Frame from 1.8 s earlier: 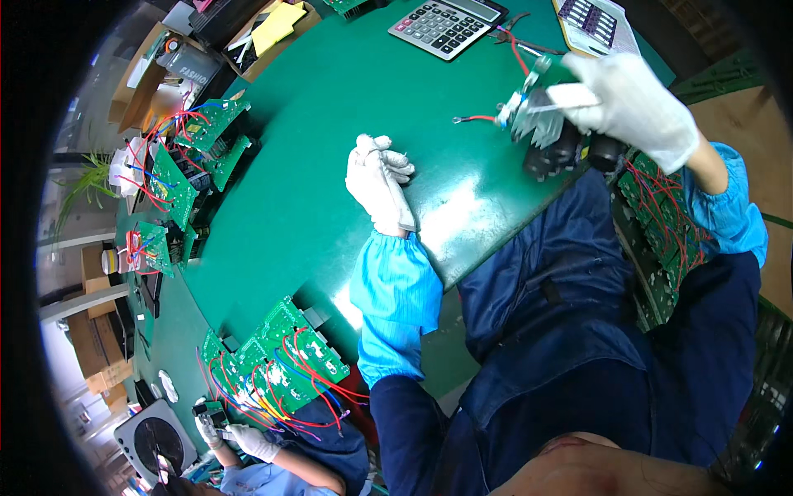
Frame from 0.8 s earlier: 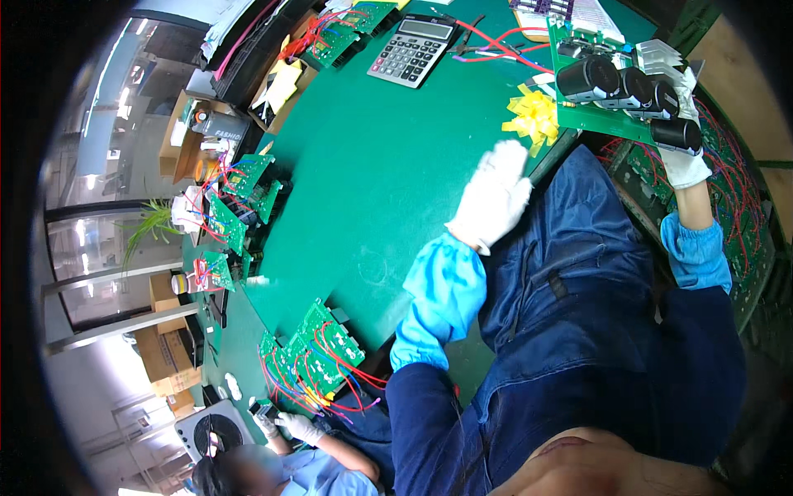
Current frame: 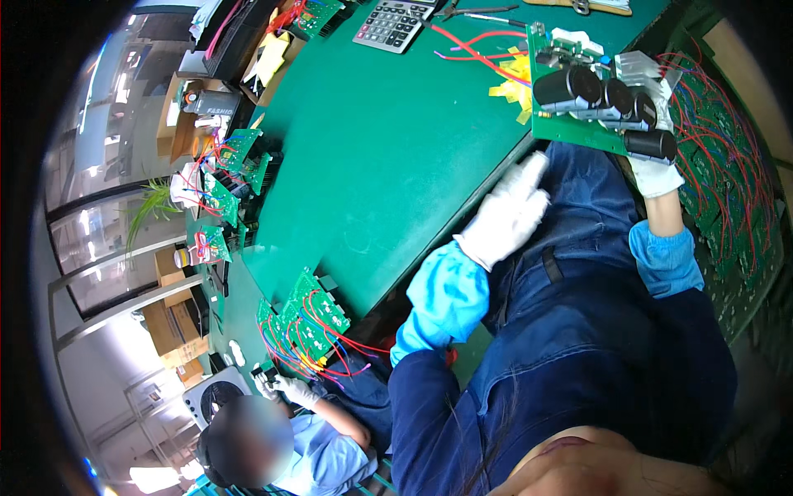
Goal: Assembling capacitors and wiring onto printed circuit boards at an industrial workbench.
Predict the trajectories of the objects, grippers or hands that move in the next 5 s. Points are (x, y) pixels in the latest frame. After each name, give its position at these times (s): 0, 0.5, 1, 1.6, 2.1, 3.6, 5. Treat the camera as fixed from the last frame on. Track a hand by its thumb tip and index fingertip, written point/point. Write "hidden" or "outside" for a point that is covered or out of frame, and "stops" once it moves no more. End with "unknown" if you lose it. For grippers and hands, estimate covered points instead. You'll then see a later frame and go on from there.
green circuit board with four black capacitors and red wires: (592, 93) (555, 118) (453, 154) (425, 162) stops
small flat tool with white handle and dark tip: (668, 86) (632, 90) (534, 106) (466, 73) (405, 125) (382, 129) (398, 137)
left hand: (539, 207)/(539, 168) (412, 229)/(391, 214) (352, 148)/(400, 119) (365, 142)/(399, 134) (371, 151)/(398, 134) (373, 152)/(394, 135) (373, 155)/(393, 138)
right hand: (636, 119)/(630, 88) (620, 104)/(595, 92) (500, 119)/(493, 107) (458, 88)/(469, 84) (421, 126)/(409, 116) (390, 130)/(388, 114) (436, 130)/(398, 132)

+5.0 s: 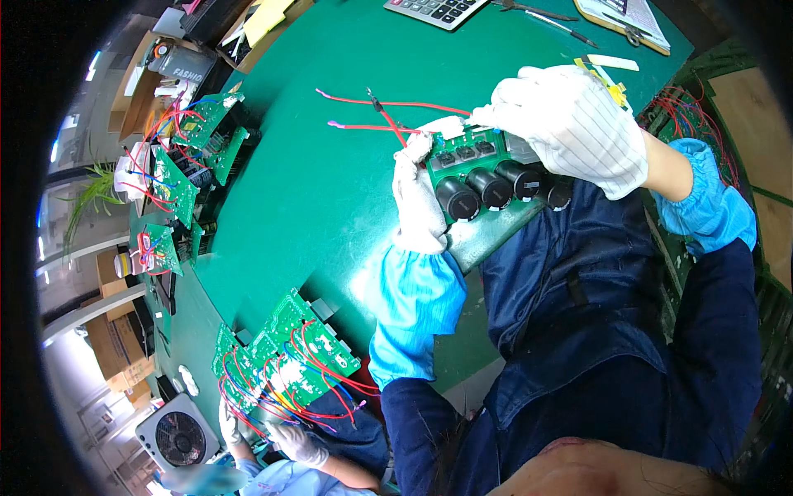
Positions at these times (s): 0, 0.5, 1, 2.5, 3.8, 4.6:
green circuit board with four black capacitors and red wires: (488, 167) (486, 168) (488, 168) (487, 166) (489, 102) (492, 154)
small flat tool with white handle and dark tip: (477, 122) (476, 124) (478, 125) (529, 66) (573, 125) (539, 211)
left hand: (420, 139)/(446, 124) (417, 139)/(445, 125) (417, 139)/(441, 126) (415, 136)/(448, 124) (393, 135)/(442, 109) (438, 168)/(447, 140)
right hand: (528, 125)/(483, 115) (519, 139)/(509, 129) (517, 143)/(508, 128) (519, 96)/(507, 83) (554, 127)/(553, 135) (527, 225)/(518, 214)

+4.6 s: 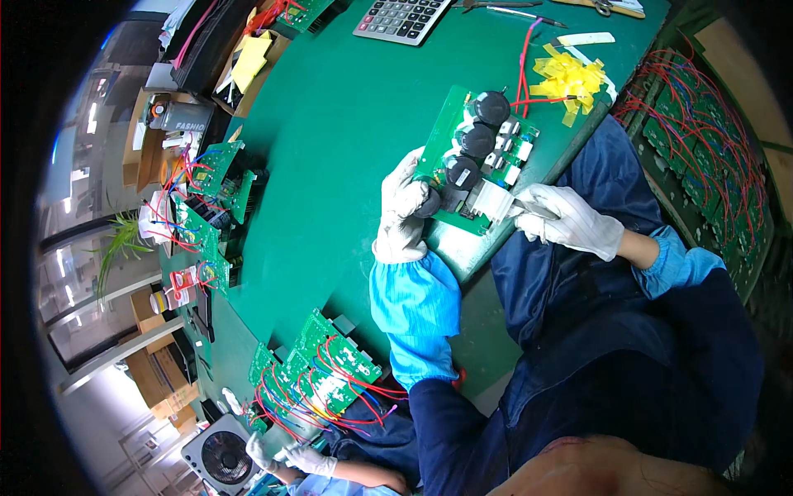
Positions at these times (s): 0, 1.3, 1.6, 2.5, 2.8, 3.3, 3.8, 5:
green circuit board with four black capacitors and red wires: (477, 159) (478, 162) (476, 162) (479, 160) (482, 160) (483, 162) (489, 166) (492, 170)
small flat tool with white handle and dark tip: (533, 207) (508, 163) (502, 169) (517, 151) (520, 151) (527, 159) (483, 132) (468, 136)
left hand: (424, 183)/(435, 152) (435, 180)/(443, 146) (432, 176)/(447, 147) (435, 177)/(448, 148) (438, 178)/(456, 151) (444, 183)/(450, 148) (455, 194)/(453, 152) (452, 189)/(451, 150)
right hand: (521, 223)/(514, 213) (541, 162)/(514, 150) (535, 173)/(510, 161) (552, 148)/(532, 139) (556, 150)/(536, 139) (560, 154)/(552, 144) (517, 128)/(500, 117) (482, 110)/(466, 112)

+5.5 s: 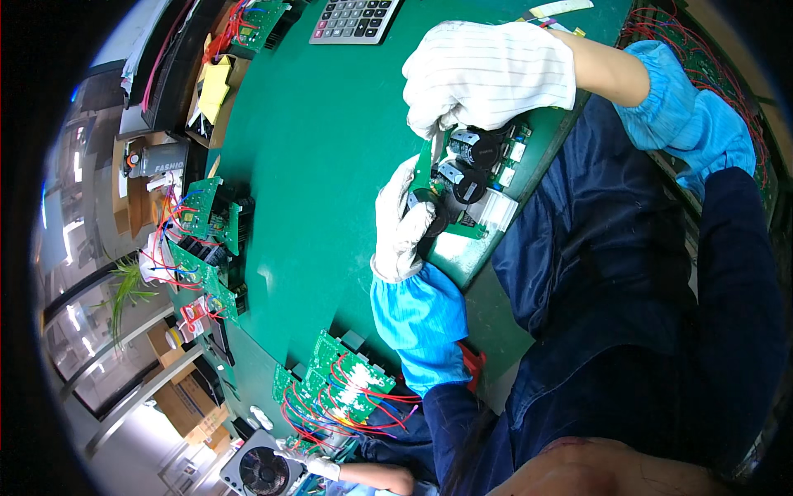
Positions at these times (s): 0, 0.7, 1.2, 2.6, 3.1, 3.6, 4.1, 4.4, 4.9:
small flat tool with white handle and dark tip: (437, 145) (434, 147) (428, 143) (438, 150) (431, 169) (433, 169) (438, 168) (435, 102) (476, 56)
left hand: (434, 200)/(430, 158) (429, 203)/(426, 158) (427, 205)/(429, 158) (430, 200)/(432, 163) (417, 194)/(425, 161) (427, 203)/(427, 166) (430, 204)/(429, 163) (425, 207)/(425, 155) (424, 187)/(428, 158)
right hand: (452, 109)/(430, 122) (446, 107)/(427, 118) (440, 119)/(435, 120) (459, 125)/(437, 131) (456, 138)/(426, 141) (461, 143)/(437, 146) (467, 142)/(445, 148) (476, 94)/(446, 81) (500, 42)/(488, 46)

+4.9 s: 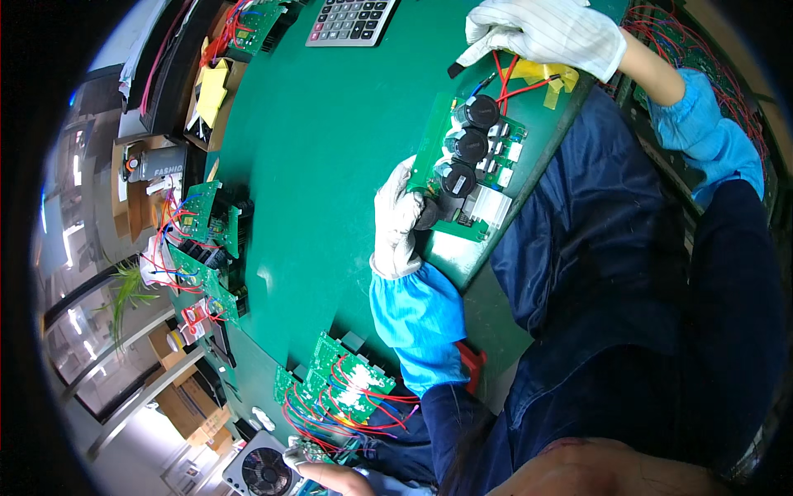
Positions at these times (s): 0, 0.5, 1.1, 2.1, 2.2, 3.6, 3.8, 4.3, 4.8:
green circuit board with four black capacitors and red wires: (468, 167) (459, 164) (460, 167) (472, 36) (447, 78) (446, 168) (441, 169) stops
small flat tool with white handle and dark tip: (473, 55) (513, 65) hidden outside (437, 13) (532, 149) (526, 173) (510, 185) (503, 225)
left hand: (423, 186)/(427, 158) (401, 183)/(425, 158) (390, 171)/(410, 155) (317, 189)/(355, 160) (320, 186)/(360, 157) (357, 169)/(392, 150) (358, 170)/(393, 151) (354, 173)/(384, 153) (353, 175)/(384, 154)
right hand: (497, 41)/(486, 44) (550, 90)/(532, 85) (486, 227)/(447, 195) (488, 53)/outside (464, 81)/(454, 36) (552, 151)/(543, 126) (548, 175)/(544, 155) (531, 187)/(524, 163) (525, 214)/(511, 203)

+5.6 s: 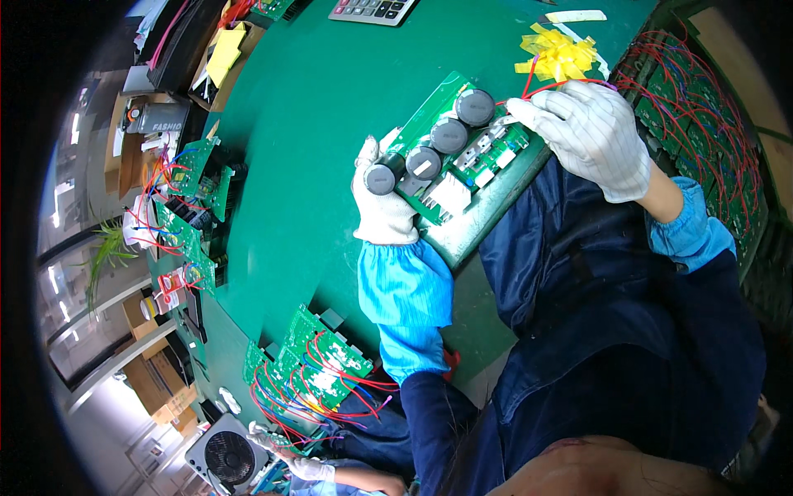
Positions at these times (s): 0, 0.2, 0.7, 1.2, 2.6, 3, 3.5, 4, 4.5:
green circuit board with four black capacitors and red wires: (449, 151) (446, 150) (450, 151) (450, 158) (432, 147) (433, 144) (446, 153) (459, 164) (462, 163)
small flat tool with white handle and dark tip: (511, 119) (506, 117) (514, 119) (527, 130) (528, 118) (535, 100) (620, 56) (600, 58) (542, 74)
right hand: (544, 124)/(519, 104) (542, 121)/(516, 102) (543, 120)/(525, 104) (549, 133)/(530, 117) (550, 115)/(545, 101) (557, 102)/(553, 85) (631, 65)/(630, 54) (619, 63)/(615, 50) (563, 85)/(568, 62)

